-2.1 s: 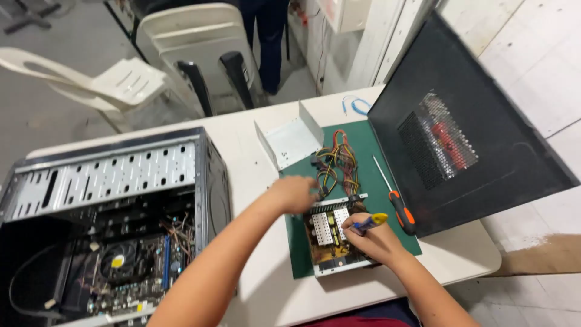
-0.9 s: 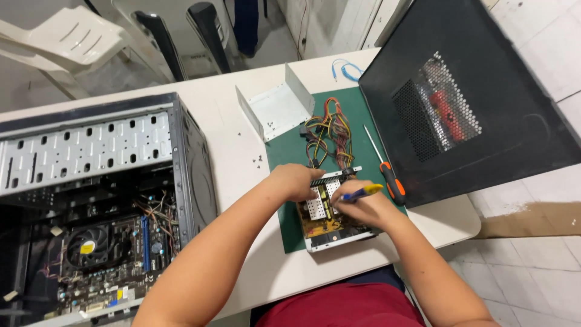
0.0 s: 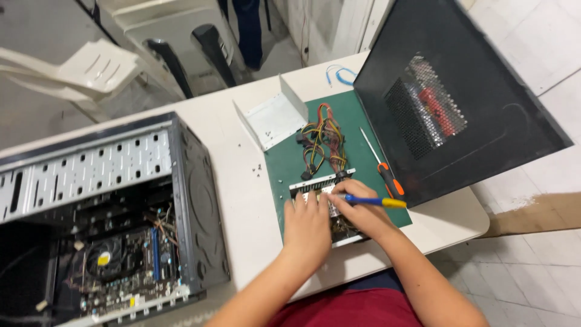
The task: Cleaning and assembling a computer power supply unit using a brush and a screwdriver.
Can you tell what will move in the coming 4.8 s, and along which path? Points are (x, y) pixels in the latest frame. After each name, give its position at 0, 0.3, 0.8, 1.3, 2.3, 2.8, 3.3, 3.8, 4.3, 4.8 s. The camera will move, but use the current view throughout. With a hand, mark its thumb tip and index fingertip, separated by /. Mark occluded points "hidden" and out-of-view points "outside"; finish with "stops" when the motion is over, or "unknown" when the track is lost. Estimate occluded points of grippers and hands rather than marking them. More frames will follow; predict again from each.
blue and yellow paintbrush: (360, 200) (352, 207) (346, 211) (355, 209) (350, 204) (346, 201) (344, 209) (349, 209) (352, 205) (332, 204)
left hand: (323, 218)/(322, 196) (316, 247)/(304, 220) (331, 252)/(312, 219) stops
right hand: (335, 196)/(333, 195) (335, 215)/(335, 219) (331, 210)/(329, 211) (333, 205)/(329, 203) (325, 205)/(325, 207) (324, 216)/(329, 218) (325, 218)/(330, 219) (330, 218)/(336, 218) (329, 217)/(333, 215) (310, 213)/(309, 209)

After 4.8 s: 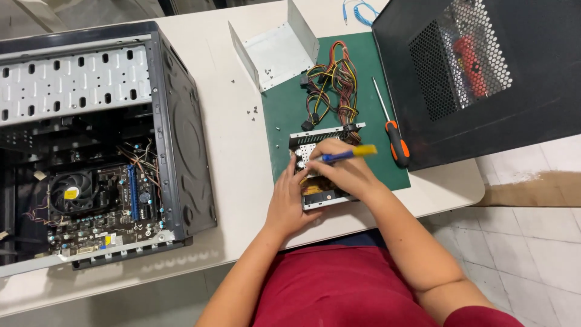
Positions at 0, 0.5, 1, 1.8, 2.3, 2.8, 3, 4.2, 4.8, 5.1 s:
blue and yellow paintbrush: (335, 157) (331, 152) (323, 158) (321, 161) (319, 161) (320, 149) (328, 151) (335, 155) (332, 153) (338, 152)
right hand: (310, 165)/(309, 161) (310, 151)/(307, 148) (307, 160)/(305, 157) (304, 157)/(303, 153) (301, 164)/(298, 163) (307, 168)/(308, 167) (309, 154)/(308, 153) (307, 155)/(324, 158) (305, 159)/(310, 157) (315, 160)/(311, 151)

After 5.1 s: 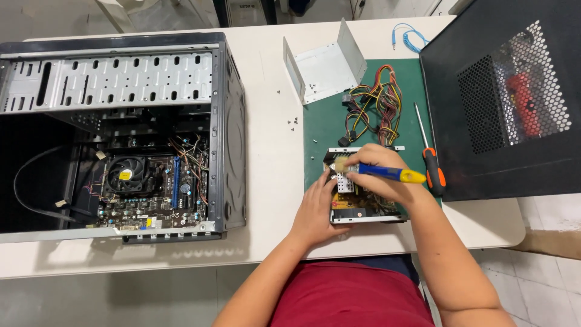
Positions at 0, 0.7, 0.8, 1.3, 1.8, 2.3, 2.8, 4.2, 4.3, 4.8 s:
blue and yellow paintbrush: (374, 170) (375, 171) (376, 177) (378, 169) (394, 156) (371, 171) (378, 173) (378, 174) (377, 181) (380, 182)
right hand: (351, 175)/(347, 166) (357, 170)/(353, 169) (350, 184)/(348, 182) (350, 177)/(346, 172) (374, 149)/(376, 155) (356, 165)/(358, 166) (363, 171)/(366, 179) (365, 167)/(369, 178) (361, 175)/(368, 186) (363, 177)/(371, 190)

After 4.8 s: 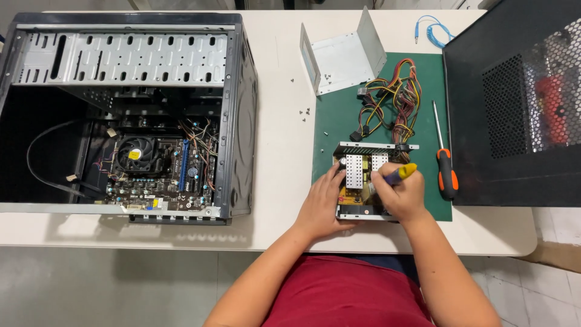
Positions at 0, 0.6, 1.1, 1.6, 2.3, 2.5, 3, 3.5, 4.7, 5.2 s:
blue and yellow paintbrush: (390, 179) (388, 177) (388, 175) (388, 171) (391, 175) (386, 173) (388, 172) (395, 174) (387, 158) (371, 143)
right hand: (373, 172)/(381, 187) (371, 171)/(377, 185) (373, 167)/(383, 184) (373, 161)/(380, 178) (376, 166)/(383, 182) (370, 166)/(382, 183) (372, 163)/(382, 180) (375, 159)/(382, 175) (377, 154)/(378, 153) (364, 141)/(372, 146)

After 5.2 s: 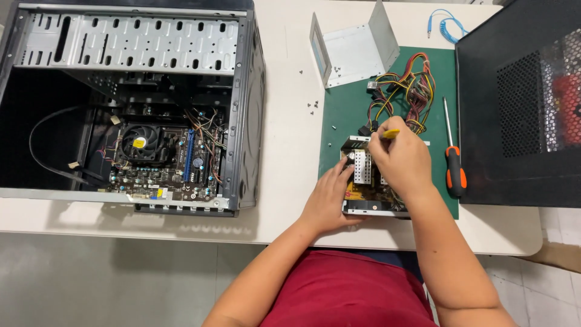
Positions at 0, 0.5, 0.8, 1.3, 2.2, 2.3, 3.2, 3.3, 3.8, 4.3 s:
blue and yellow paintbrush: (381, 137) (371, 140) (358, 141) (351, 147) (342, 160) (339, 160) (380, 140) (419, 137) (443, 159) (437, 163)
right hand: (375, 135)/(382, 140) (366, 138)/(374, 141) (353, 139)/(354, 137) (349, 146)/(349, 143) (341, 160)/(337, 151) (337, 160)/(330, 151) (379, 139)/(373, 133) (423, 131)/(413, 127) (441, 155)/(444, 155) (431, 156)/(437, 158)

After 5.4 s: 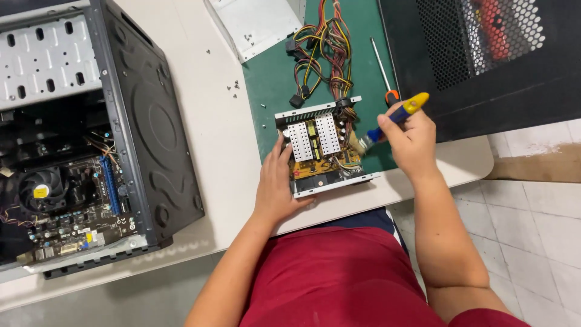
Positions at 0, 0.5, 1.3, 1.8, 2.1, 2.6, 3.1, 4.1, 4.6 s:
blue and yellow paintbrush: (386, 124) (381, 120) (378, 134) (383, 132) (409, 138) (432, 152) (418, 162) (434, 150) (424, 155)
left hand: (321, 195)/(290, 144) (322, 195)/(291, 144) (322, 195)/(292, 145) (311, 199)/(303, 173) (315, 195)/(311, 176) (311, 179)/(306, 182) (313, 175)/(308, 180) (325, 168)/(297, 162) (324, 178)/(311, 165)
right hand: (384, 115)/(388, 117) (376, 112)/(379, 112) (367, 133)/(370, 127) (374, 128)/(379, 124) (401, 132)/(411, 128) (434, 142)/(445, 138) (409, 157)/(421, 151) (433, 143)/(445, 141) (418, 149)/(426, 146)

